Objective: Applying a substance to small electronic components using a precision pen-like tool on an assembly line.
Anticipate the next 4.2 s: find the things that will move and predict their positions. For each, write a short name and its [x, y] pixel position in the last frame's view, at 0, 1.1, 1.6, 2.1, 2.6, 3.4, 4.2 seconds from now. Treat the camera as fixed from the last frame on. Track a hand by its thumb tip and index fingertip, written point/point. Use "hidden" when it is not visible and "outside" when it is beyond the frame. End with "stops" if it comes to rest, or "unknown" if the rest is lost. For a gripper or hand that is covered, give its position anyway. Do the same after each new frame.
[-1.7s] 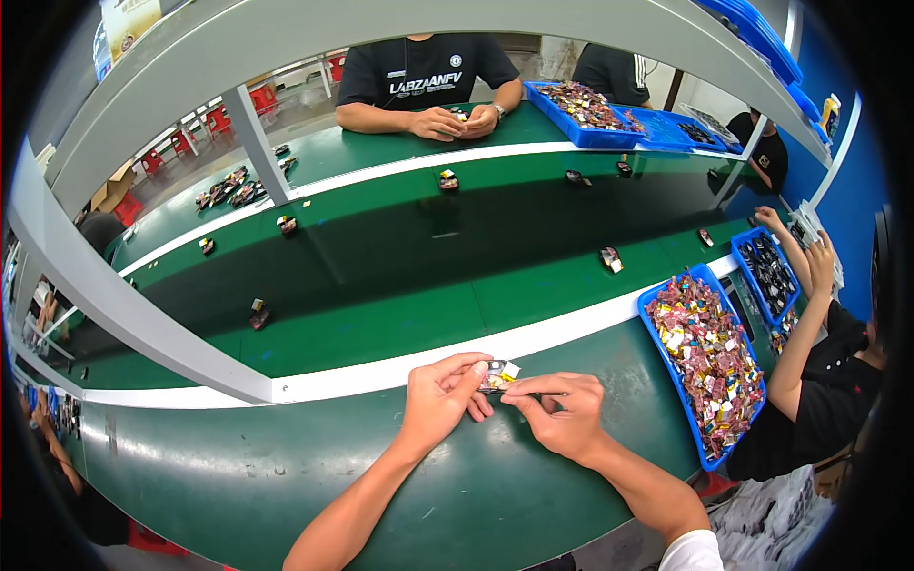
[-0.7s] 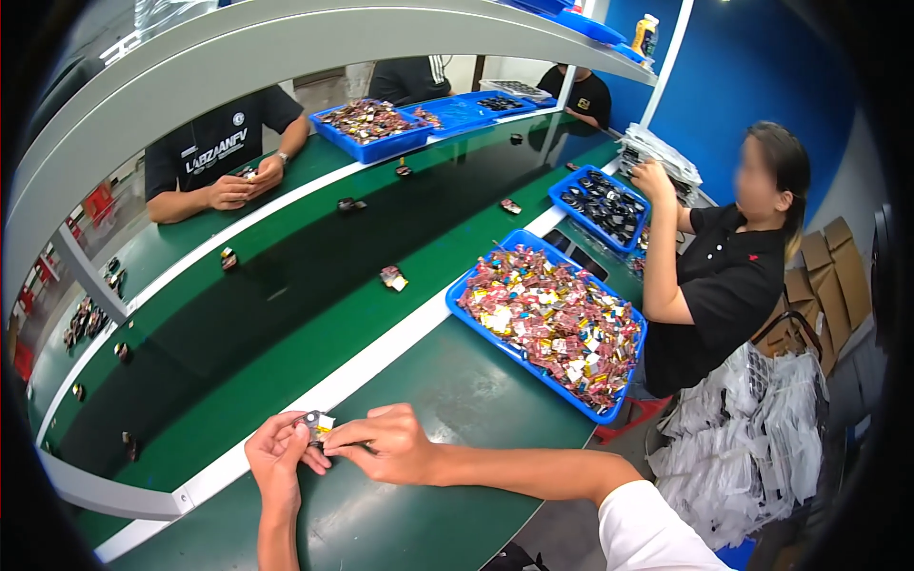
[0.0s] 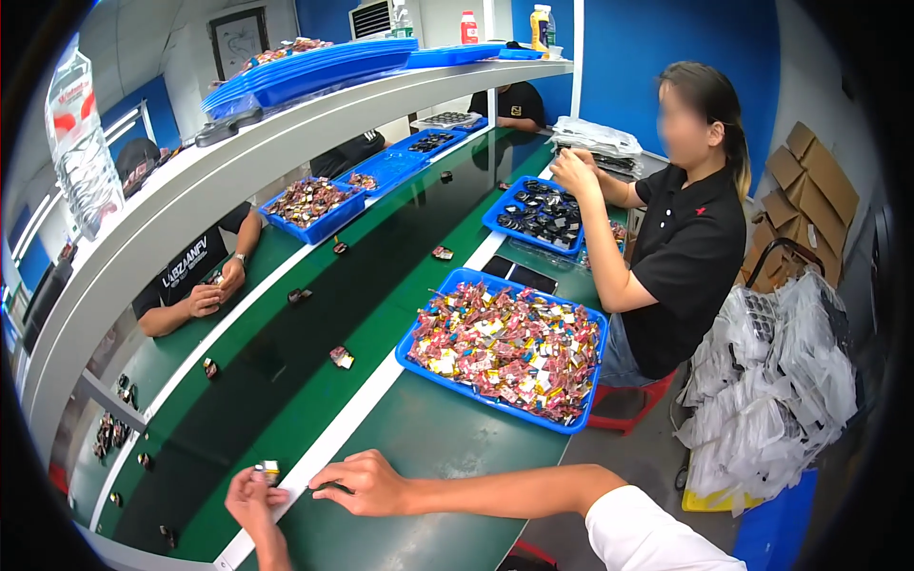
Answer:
black tweezers: [333, 488] [343, 495] [342, 489] [342, 457] [349, 461] stops
small black electronic module with yellow-white battery: [267, 471] [213, 499] stops
small black electronic module with yellow-white battery: [341, 357] [327, 373] [315, 385] [291, 480] [310, 486] stops
left hand: [256, 472]/[257, 469] [330, 353]/[328, 354] [317, 373]/[315, 382] [297, 466]/[307, 467] [319, 473]/[321, 469] stops
right hand: [321, 493]/[316, 483] [331, 500]/[332, 493] [328, 495]/[326, 487] [337, 466]/[335, 459] [344, 471]/[345, 464] stops

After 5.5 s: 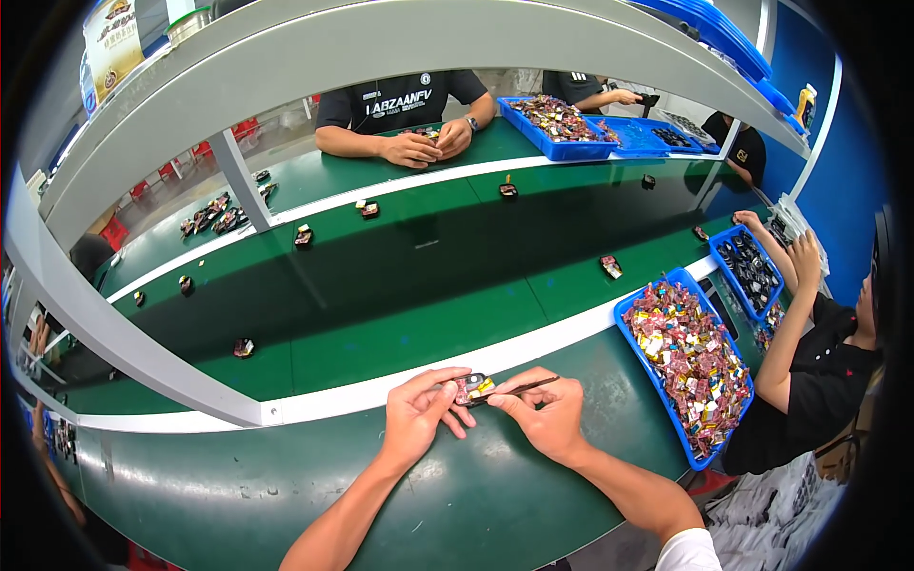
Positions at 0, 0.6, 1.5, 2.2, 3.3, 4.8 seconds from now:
black tweezers: [517, 390] [516, 393] [511, 416] [495, 399] [475, 407] [496, 391]
small black electronic module with yellow-white battery: hidden [475, 386] [473, 391] [377, 322] [294, 334] [294, 334]
small black electronic module with yellow-white battery: [611, 267] [611, 267] [611, 267] [611, 267] [588, 281] [466, 355]
right hand: [495, 396]/[501, 390] [496, 398]/[502, 396] [489, 412]/[489, 413] [479, 398]/[487, 391] [467, 406]/[475, 399] [480, 398]/[487, 392]

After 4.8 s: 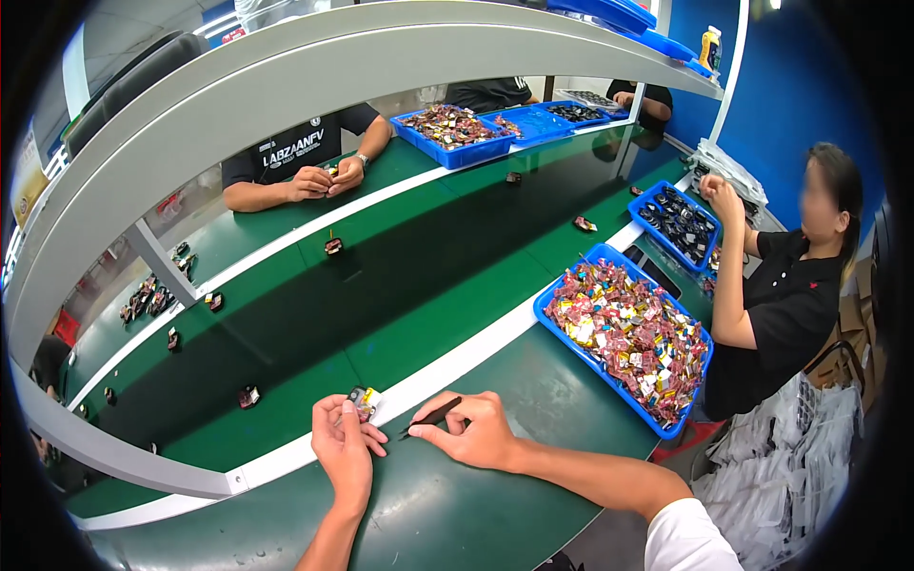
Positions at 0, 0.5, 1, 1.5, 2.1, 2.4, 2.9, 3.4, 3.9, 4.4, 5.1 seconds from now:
black tweezers: [431, 417] [433, 415] [434, 408] [443, 406] stops
small black electronic module with yellow-white battery: [363, 401] [362, 400] [366, 408] [394, 413] [399, 415] [397, 415] [401, 418] [402, 418] [400, 417] stops
left hand: [347, 402]/[352, 401] [343, 401]/[348, 400] [348, 405]/[353, 405] [386, 412]/[387, 406] [392, 413]/[394, 408] [395, 413]/[395, 407] [396, 413]/[401, 405] [399, 413]/[408, 402] unknown
right hand: [417, 426]/[422, 420] [420, 427]/[429, 424] [420, 420]/[424, 415] [428, 417]/[433, 409] [428, 416]/[433, 404] [428, 415]/[431, 405] [432, 413]/[434, 407] [436, 416]/[440, 410] [433, 419]/[438, 417] [432, 420]/[436, 416] [435, 414]/[438, 405]

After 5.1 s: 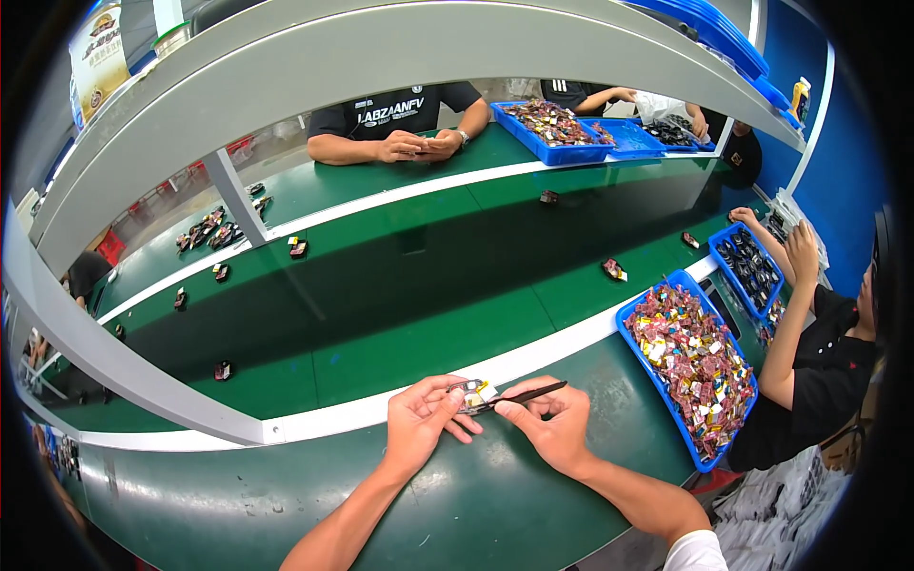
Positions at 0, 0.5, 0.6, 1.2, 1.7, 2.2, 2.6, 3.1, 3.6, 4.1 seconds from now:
black tweezers: [520, 397] [520, 407] [517, 410] [493, 414] [495, 412] [483, 416] [483, 419] [472, 415] [482, 408] [499, 392]
small black electronic module with yellow-white battery: [478, 394] [481, 397] [480, 397] [438, 389] [431, 378] [323, 341] [289, 356] stops
small black electronic module with yellow-white battery: [613, 270] [613, 270] [613, 270] [613, 270] [613, 270] [613, 270] [613, 270] [633, 289] [463, 367] [458, 395]
left hand: [461, 392]/[468, 380] [465, 394]/[470, 383] [466, 396]/[471, 385] [445, 385]/[448, 383] [435, 375]/[437, 374] [311, 314]/[303, 320] [550, 263]/[541, 261] [539, 279]/[526, 283] [392, 344]/[396, 349] [427, 381]/[426, 375]
right hand: [503, 402]/[509, 394] [498, 412]/[503, 409] [496, 414]/[500, 410] [477, 413]/[479, 406] [478, 410]/[482, 402] [468, 415]/[475, 407] [469, 417]/[476, 409] [462, 418]/[469, 406] [464, 412]/[472, 400] [488, 399]/[518, 418]

